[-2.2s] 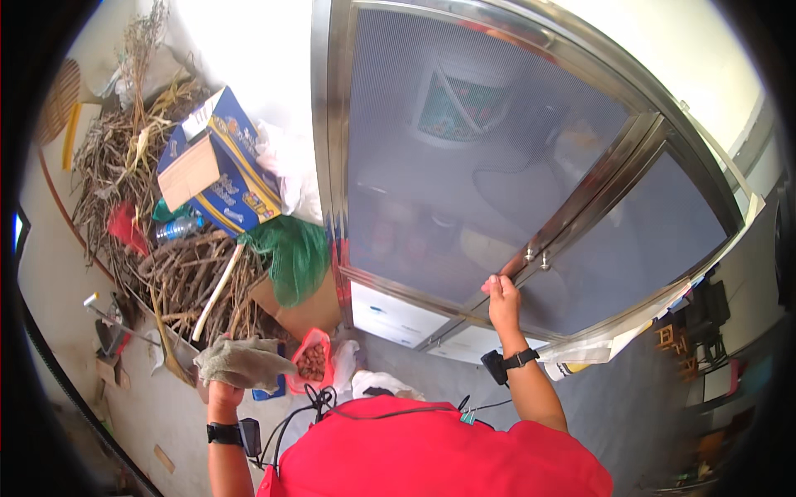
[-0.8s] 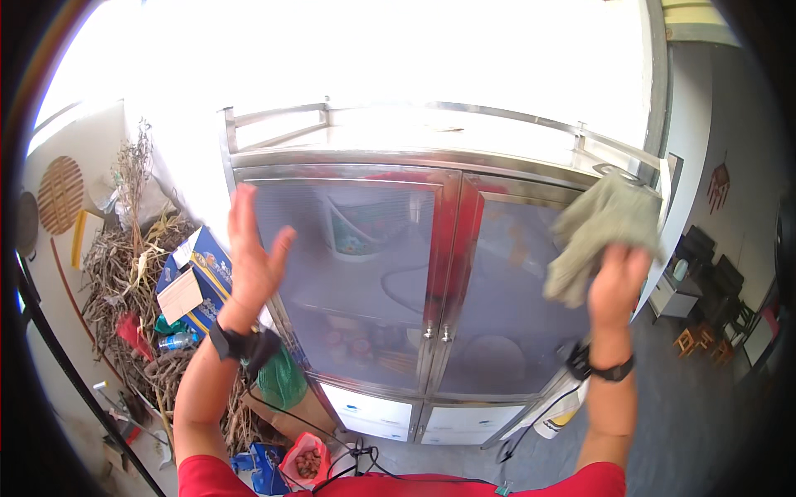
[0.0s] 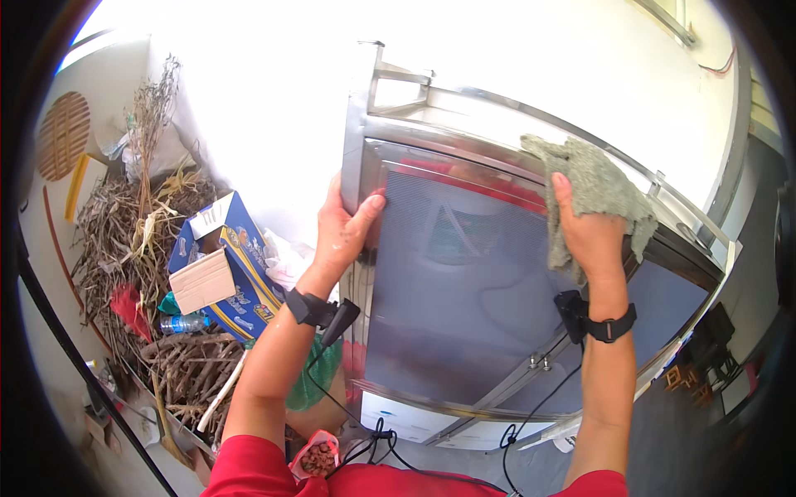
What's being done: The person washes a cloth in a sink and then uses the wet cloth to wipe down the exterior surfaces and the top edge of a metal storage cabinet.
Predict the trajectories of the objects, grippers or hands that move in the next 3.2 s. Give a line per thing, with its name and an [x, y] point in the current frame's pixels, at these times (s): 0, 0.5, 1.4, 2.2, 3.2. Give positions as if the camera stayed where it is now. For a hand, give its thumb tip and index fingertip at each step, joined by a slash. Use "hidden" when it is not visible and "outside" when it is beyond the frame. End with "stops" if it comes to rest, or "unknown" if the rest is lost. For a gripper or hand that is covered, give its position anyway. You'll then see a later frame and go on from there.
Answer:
gray-green cloth: [595, 193] [437, 133] [674, 258] [607, 243] [400, 119]
left hand: [379, 197]/[360, 172] [375, 195]/[358, 178] [334, 185]/[328, 180] [365, 192]/[354, 186] [373, 216]/[357, 186]
right hand: [558, 178]/[569, 176] [392, 165]/[393, 160] [677, 242]/[676, 234] [569, 248]/[590, 213] [357, 124]/[362, 119]

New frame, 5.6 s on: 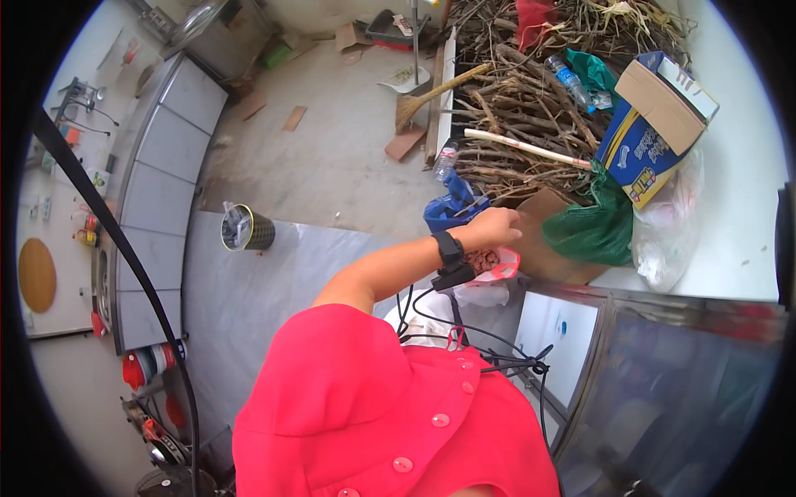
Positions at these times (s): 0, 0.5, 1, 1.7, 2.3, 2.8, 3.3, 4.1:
left hand: [520, 235]/[516, 226] [513, 254]/[516, 247] [522, 290]/[523, 286] [511, 465]/[515, 457] outside outside outside outside

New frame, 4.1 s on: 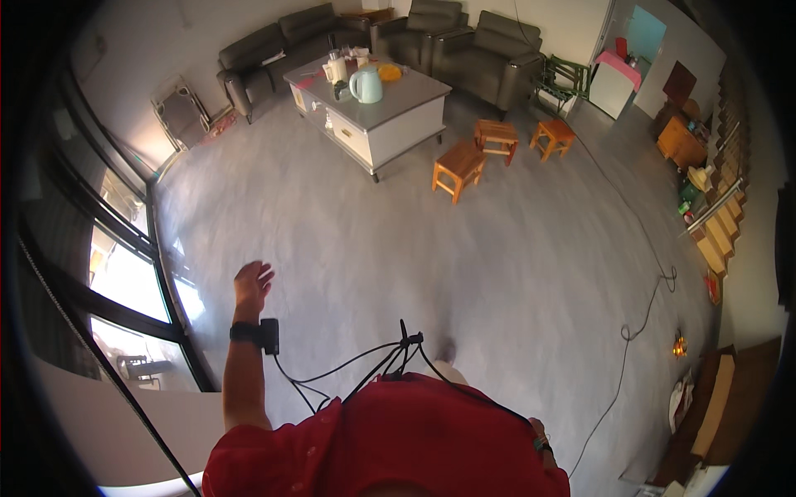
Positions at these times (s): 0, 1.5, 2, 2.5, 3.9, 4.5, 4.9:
small wooden stool: [459, 169] [459, 169] [455, 174] [450, 176] [342, 390] [320, 484] outside
left hand: [255, 267]/[257, 264] [340, 238]/[338, 243] [378, 262]/[377, 271] [409, 283]/[407, 291] outside outside unknown
right hand: [519, 425]/[519, 426] [472, 190]/[477, 202] [471, 184]/[470, 193] [452, 175]/[454, 179] [344, 373]/[343, 367] [319, 466]/[314, 453] outside/[316, 494]

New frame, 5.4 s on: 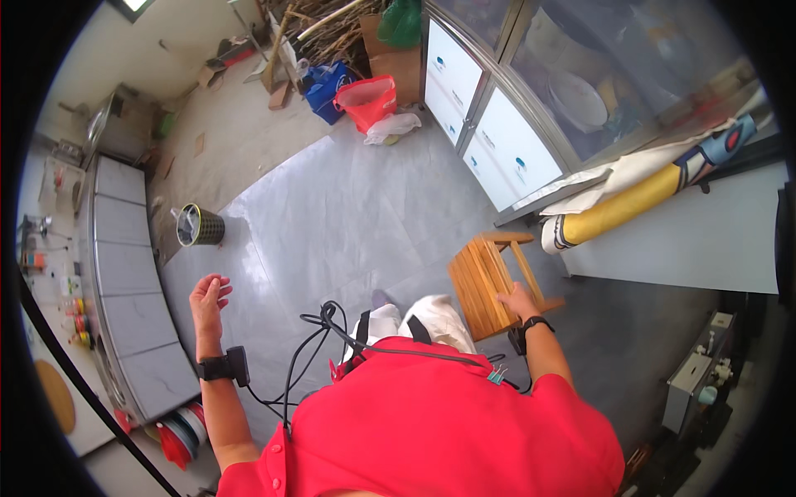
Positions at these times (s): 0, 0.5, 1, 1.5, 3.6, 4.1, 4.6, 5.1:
small wooden stool: [493, 283] [424, 210] [387, 165] [406, 140] outside outside hidden hidden
left hand: [216, 276]/[220, 273] [204, 191]/[208, 192] [243, 141]/[245, 144] [268, 112]/[271, 115] unknown
right hand: [498, 295]/[509, 289] [423, 232]/[433, 228] [404, 190]/[412, 187] [426, 171]/[438, 164] unknown

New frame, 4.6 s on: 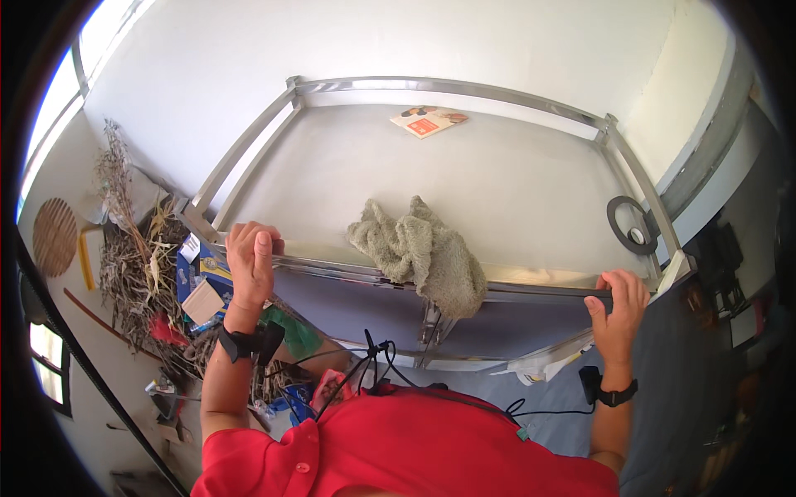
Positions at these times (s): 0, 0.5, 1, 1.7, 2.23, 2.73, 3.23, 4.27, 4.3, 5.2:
gray-green cloth: [419, 255] [419, 255] [419, 255] [419, 255] [419, 255] [419, 255] [419, 255] [414, 249] [417, 248] [227, 179]
printed paper with white back: [428, 121] [428, 121] [420, 121] [431, 106] [380, 129] [280, 195] [191, 303] hidden hidden hidden
left hand: [266, 229]/[274, 240] [263, 219]/[272, 235] [271, 232]/[276, 239] [268, 229]/[275, 237] [274, 210]/[268, 192] [261, 246]/[271, 227] [193, 333]/[195, 327] [203, 260]/[203, 257] [203, 254]/[204, 252] [190, 201]/[216, 202]
right hand: [593, 291]/[615, 273] [481, 136]/[484, 135] [436, 132]/[442, 126] [455, 84]/[457, 92] [417, 100]/[416, 111] [316, 158]/[318, 166] [356, 170]/[340, 163] [456, 272]/[442, 234] [457, 267]/[446, 233] [219, 183]/[220, 165]

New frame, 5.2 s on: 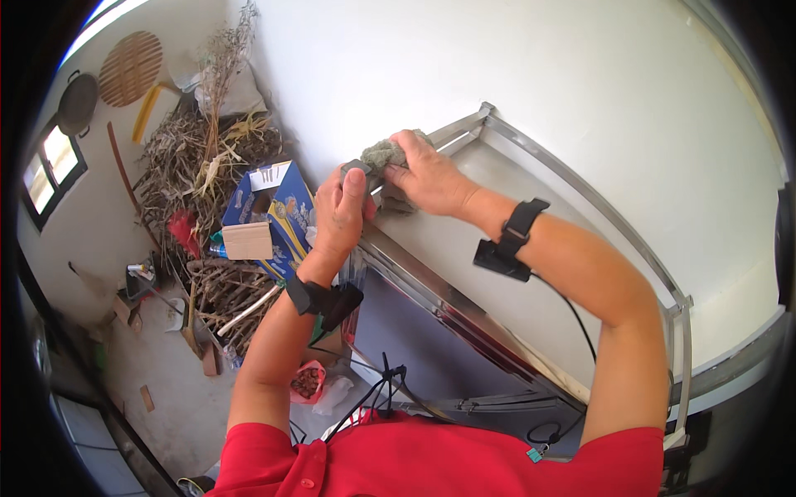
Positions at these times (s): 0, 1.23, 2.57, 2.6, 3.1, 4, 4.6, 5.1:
gray-green cloth: [393, 164] [423, 147] [391, 163] [390, 163] [375, 174] [374, 171] [428, 137] [459, 119]
right hand: [391, 167]/[397, 145] [429, 125]/[442, 123] [387, 147]/[399, 137] [385, 148]/[397, 139] [370, 161]/[381, 147] [371, 158]/[387, 140] [428, 122]/[441, 108] [462, 107]/[476, 100]

